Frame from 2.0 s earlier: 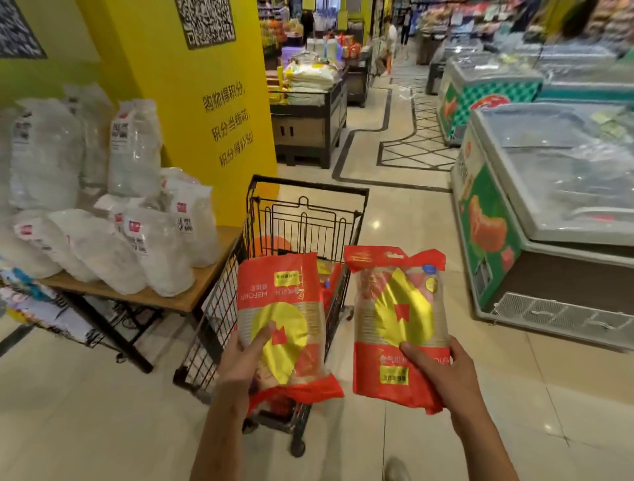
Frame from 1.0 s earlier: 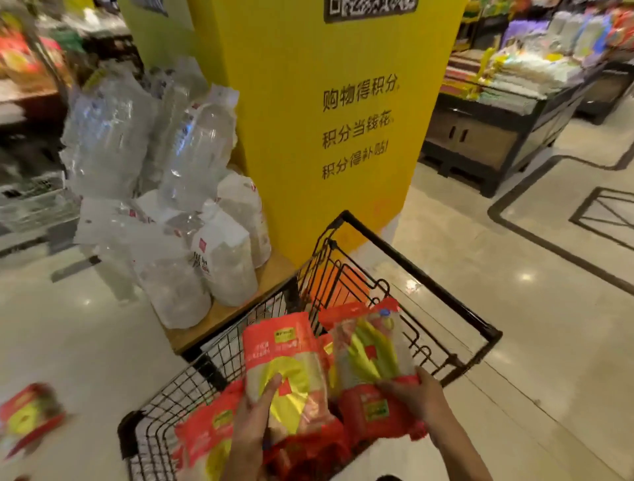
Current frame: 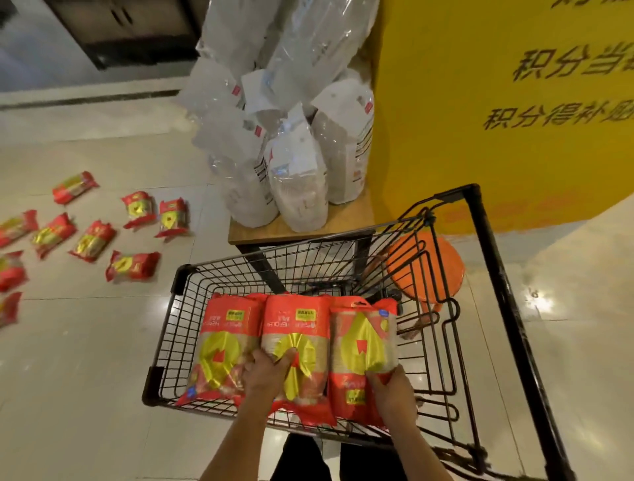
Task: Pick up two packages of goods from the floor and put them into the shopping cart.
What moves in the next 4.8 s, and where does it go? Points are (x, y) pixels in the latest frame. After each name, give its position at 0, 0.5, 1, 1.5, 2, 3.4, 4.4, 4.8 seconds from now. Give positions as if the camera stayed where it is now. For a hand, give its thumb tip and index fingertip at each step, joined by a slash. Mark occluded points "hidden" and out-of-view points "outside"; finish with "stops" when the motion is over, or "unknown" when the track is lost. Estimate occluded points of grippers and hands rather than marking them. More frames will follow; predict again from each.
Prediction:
red and gold paper cup package: (7, 309) (7, 309) (7, 309) (7, 309) (7, 309) (7, 309) (7, 309) outside
left hand: (295, 350)/(256, 350) (270, 293)/(243, 263) (16, 350)/outside outside outside outside outside outside
right hand: (367, 374)/(382, 376) (323, 281)/(319, 242) (83, 347)/(57, 311) outside outside outside outside/(4, 264) outside/(14, 273)

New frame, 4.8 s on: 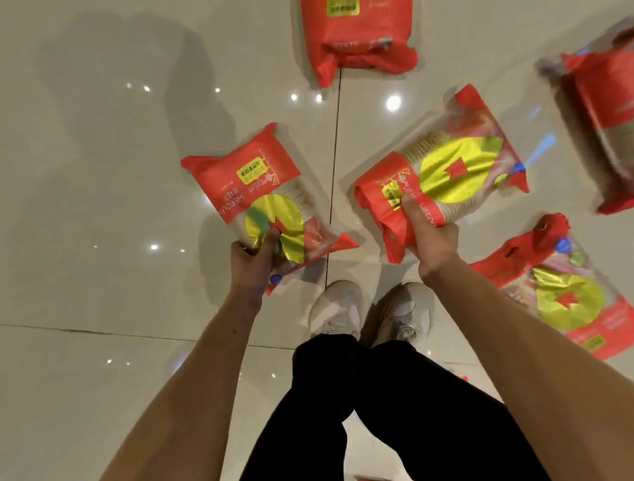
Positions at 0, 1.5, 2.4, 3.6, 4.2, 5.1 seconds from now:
red and gold paper cup package: (266, 206) hidden hidden hidden hidden outside

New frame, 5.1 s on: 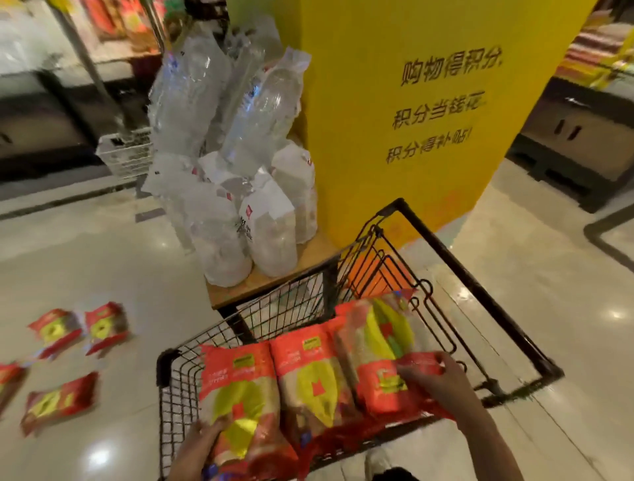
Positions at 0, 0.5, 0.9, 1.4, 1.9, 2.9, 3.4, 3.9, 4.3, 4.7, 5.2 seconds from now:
red and gold paper cup package: (241, 409) (253, 401) (247, 405) (219, 448) (219, 448) hidden hidden hidden hidden hidden hidden
left hand: (237, 417)/(224, 422) (246, 422)/(236, 440) (242, 425)/(227, 434) (162, 408)/(141, 386) outside outside outside outside outside outside outside
right hand: (401, 378)/(417, 363) (394, 361)/(407, 357) (388, 362)/(405, 348) (222, 350)/(225, 322) outside outside outside outside outside outside outside

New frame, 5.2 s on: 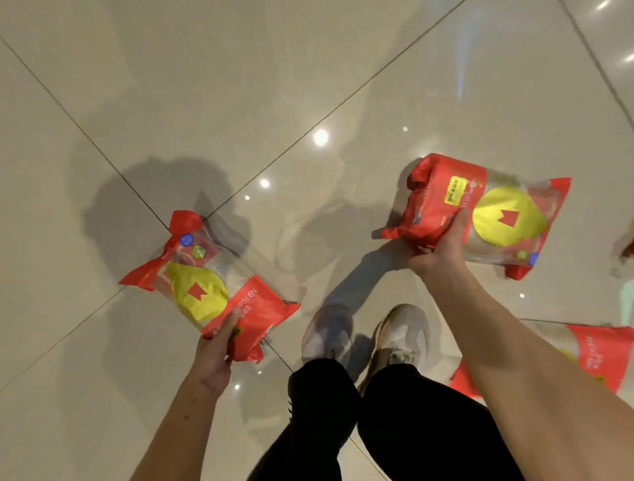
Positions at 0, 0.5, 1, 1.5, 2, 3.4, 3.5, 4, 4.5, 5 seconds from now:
red and gold paper cup package: (482, 215) (498, 222) hidden hidden hidden hidden hidden hidden hidden hidden
right hand: (463, 201)/(425, 212) (484, 221)/(468, 255) unknown

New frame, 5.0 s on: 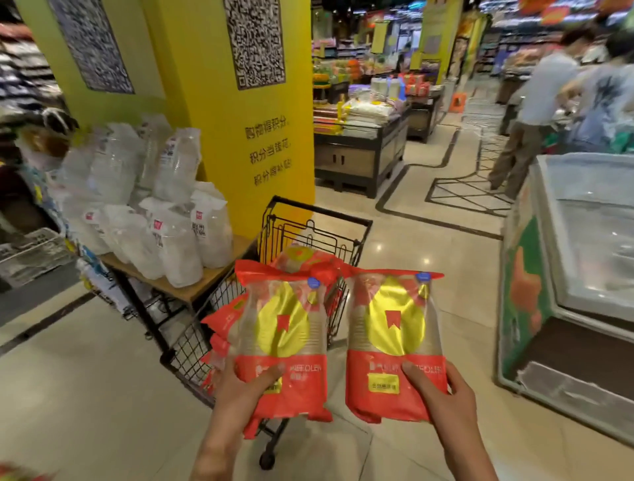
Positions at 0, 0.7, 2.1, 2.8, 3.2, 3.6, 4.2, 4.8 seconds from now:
red and gold paper cup package: (284, 342) (276, 282) (256, 298) (260, 278) (260, 278) (260, 278) hidden hidden
red and gold paper cup package: (394, 342) (347, 257) (287, 285) (270, 265) (270, 265) hidden hidden hidden
left hand: (284, 368)/(250, 340) (292, 289)/(267, 307) (266, 300)/(256, 316) (235, 277)/(216, 281) (153, 386)/(125, 401) outside outside outside
right hand: (403, 370)/(415, 361) (358, 255)/(361, 262) (290, 270)/(301, 279) (241, 259)/(231, 260) (177, 342)/(153, 349) (50, 432)/(29, 440) outside outside

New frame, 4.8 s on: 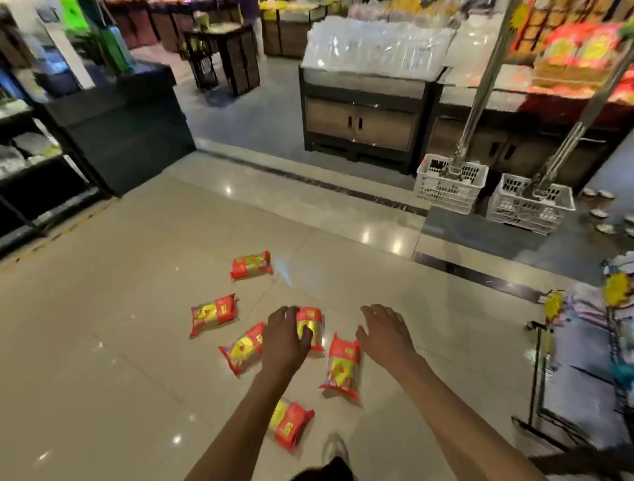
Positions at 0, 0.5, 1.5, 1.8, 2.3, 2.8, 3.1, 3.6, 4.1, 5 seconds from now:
red and gold paper cup package: (287, 422) (287, 422) (286, 388) (298, 323) (349, 210) (395, 234) (439, 332) outside hidden hidden
red and gold paper cup package: (343, 367) (343, 367) (346, 355) (353, 309) (422, 222) (474, 318) outside hidden hidden hidden
left hand: (308, 328)/(297, 317) (302, 351)/(293, 358) (292, 394)/(290, 398) (302, 330)/(292, 336) (342, 227)/(334, 220) (369, 243)/(379, 237) (404, 337)/(418, 318) outside unknown
right hand: (360, 325)/(363, 307) (352, 332)/(358, 334) (341, 361)/(356, 360) (353, 318)/(366, 314) (417, 230)/(446, 229) (436, 333)/(487, 354) outside unknown

